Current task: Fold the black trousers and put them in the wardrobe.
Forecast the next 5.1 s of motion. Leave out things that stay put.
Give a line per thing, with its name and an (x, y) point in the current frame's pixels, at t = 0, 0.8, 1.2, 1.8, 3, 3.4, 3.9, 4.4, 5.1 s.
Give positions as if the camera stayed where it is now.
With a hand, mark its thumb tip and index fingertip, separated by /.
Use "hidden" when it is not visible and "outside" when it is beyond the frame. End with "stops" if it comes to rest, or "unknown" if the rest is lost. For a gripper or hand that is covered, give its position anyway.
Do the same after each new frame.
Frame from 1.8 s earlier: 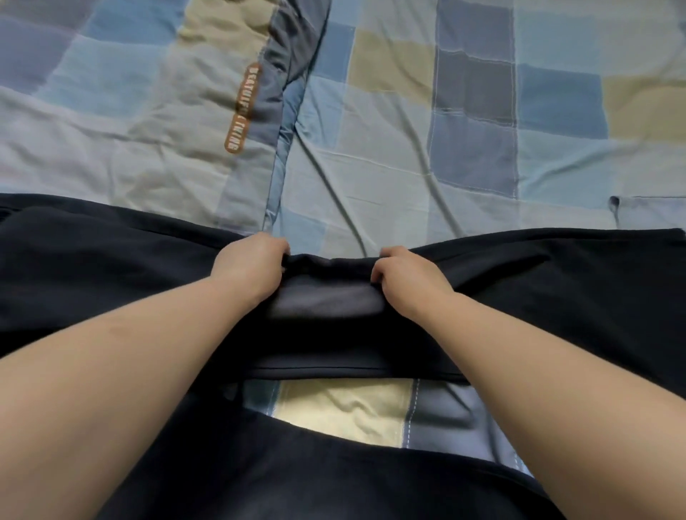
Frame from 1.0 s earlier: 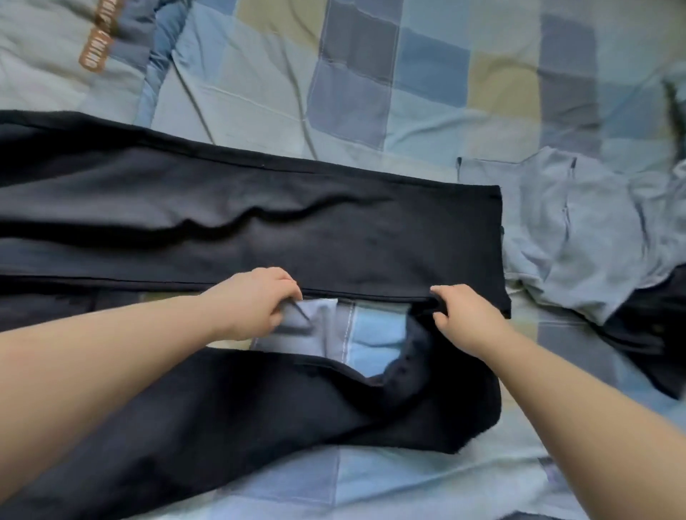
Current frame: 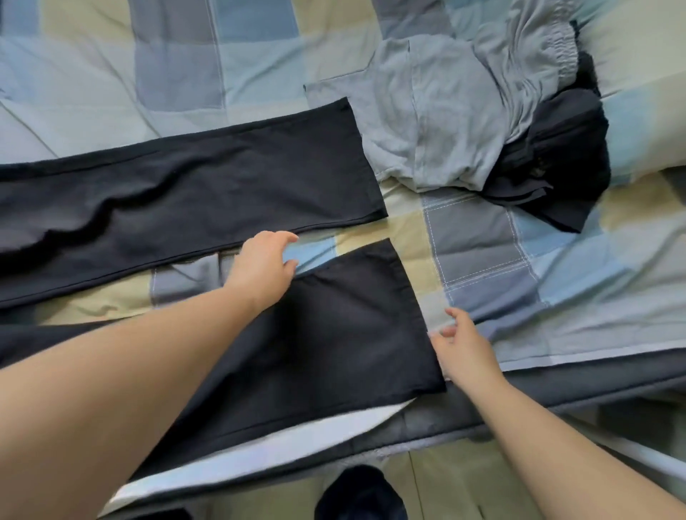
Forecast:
black trousers: (86, 236) outside outside outside (31, 268) (21, 257) (21, 257) (67, 248) (231, 233)
left hand: (293, 256)/(293, 234) outside outside outside outside outside (104, 324)/(112, 307) (238, 331)/(244, 334) (253, 83)/(257, 90)
right hand: (430, 329)/(442, 309) outside/(40, 479) outside outside outside outside (208, 328)/(195, 299) (357, 367)/(323, 330) (375, 137)/(378, 135)

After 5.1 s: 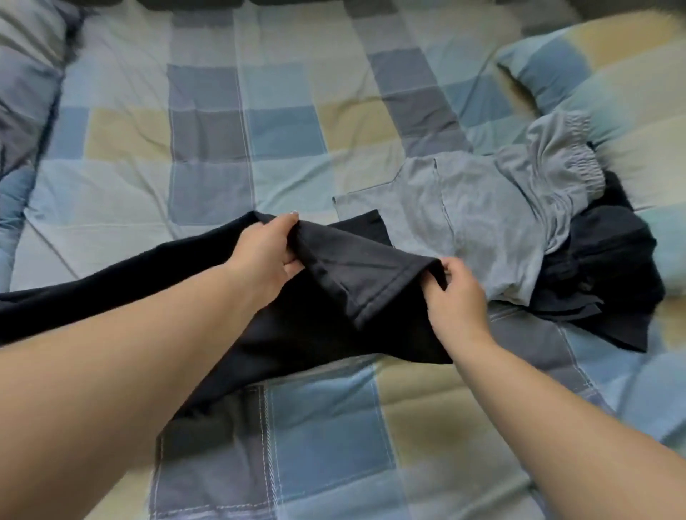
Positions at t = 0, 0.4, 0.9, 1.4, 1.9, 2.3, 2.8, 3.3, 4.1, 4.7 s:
black trousers: (252, 343) (183, 313) (155, 338) (111, 402) outside outside outside outside outside outside
left hand: (298, 215)/(298, 217) (339, 331)/(321, 289) (291, 375)/(282, 321) (355, 433)/(336, 384) (159, 381)/(178, 313) outside outside outside outside outside/(39, 454)
right hand: (423, 265)/(424, 260) (408, 309)/(415, 304) (409, 308)/(409, 314) (433, 328)/(434, 330) (116, 440)/(129, 415) outside outside outside outside (51, 487)/(85, 457)

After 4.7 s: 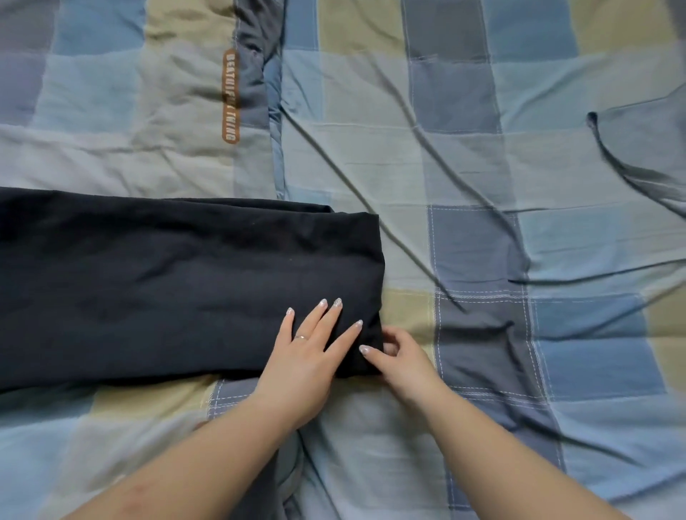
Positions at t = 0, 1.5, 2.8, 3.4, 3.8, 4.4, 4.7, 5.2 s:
black trousers: (182, 289) (205, 293) (56, 274) (61, 278) (49, 281) (102, 295) (98, 288) (86, 315)
left hand: (317, 377)/(350, 323) (317, 315)/(297, 269) (40, 259)/(49, 225) (124, 359)/(111, 367) (108, 336)/(127, 324) (38, 308)/(2, 264) (41, 308)/outside (25, 331)/outside
right hand: (359, 350)/(368, 333) (368, 339)/(366, 345) (22, 376)/(16, 365) (194, 200)/(200, 200) (166, 209)/(183, 184) (143, 312)/(169, 247) (134, 319)/(140, 253) (164, 316)/(151, 249)

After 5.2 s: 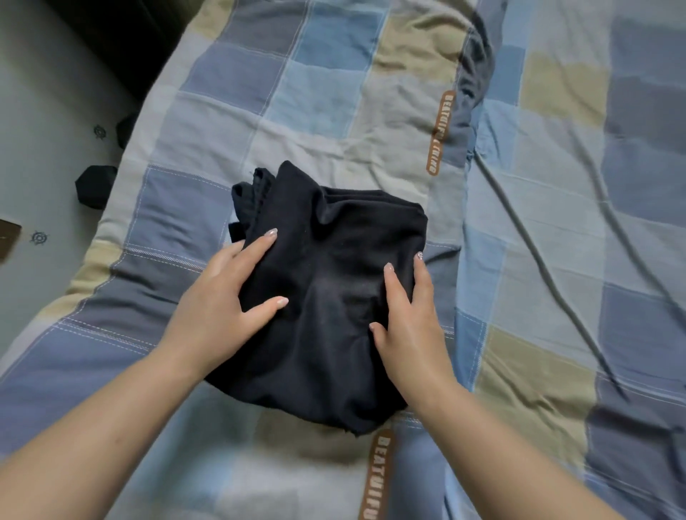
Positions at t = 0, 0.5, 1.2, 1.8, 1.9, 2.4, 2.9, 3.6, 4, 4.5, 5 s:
black trousers: (322, 300) outside hidden hidden hidden hidden hidden hidden hidden hidden hidden
left hand: (284, 301)/(274, 229) outside unknown
right hand: (375, 320)/(387, 259) outside unknown

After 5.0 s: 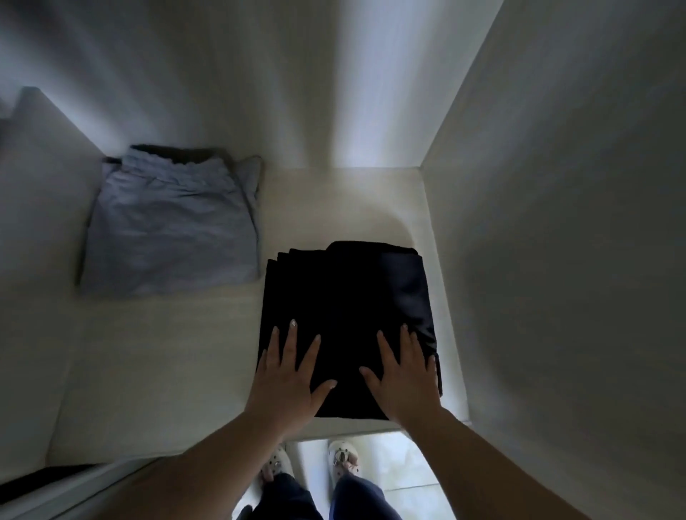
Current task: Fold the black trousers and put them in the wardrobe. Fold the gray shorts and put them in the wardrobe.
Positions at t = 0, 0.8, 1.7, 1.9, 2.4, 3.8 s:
black trousers: (348, 327) (361, 236) (354, 231) (354, 231) (354, 231) hidden
left hand: (334, 376)/(313, 329) (359, 266)/(338, 234) (266, 277)/(271, 271) (146, 423)/(142, 412) unknown
right hand: (363, 364)/(382, 327) (378, 262)/(395, 232) (342, 294)/(339, 282) (239, 392)/(224, 382) unknown

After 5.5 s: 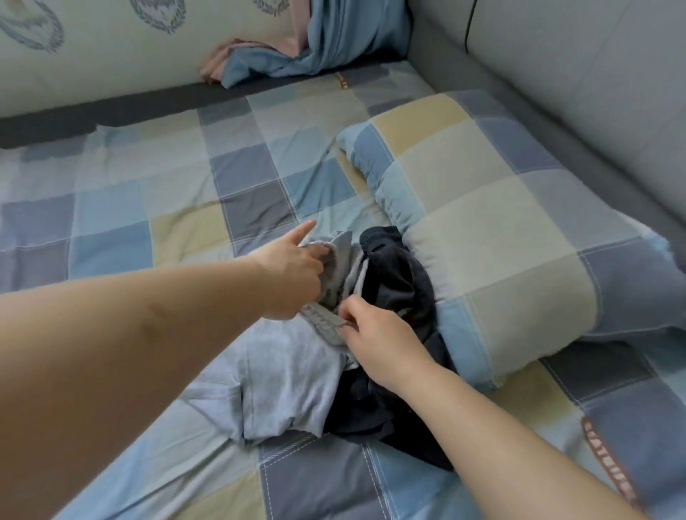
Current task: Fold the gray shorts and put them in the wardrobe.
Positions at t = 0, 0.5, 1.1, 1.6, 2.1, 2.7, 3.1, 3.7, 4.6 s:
gray drawstring shorts: (284, 365) outside hidden hidden hidden hidden hidden outside outside
left hand: (298, 294)/(299, 291) outside unknown
right hand: (338, 318)/(342, 322) outside unknown

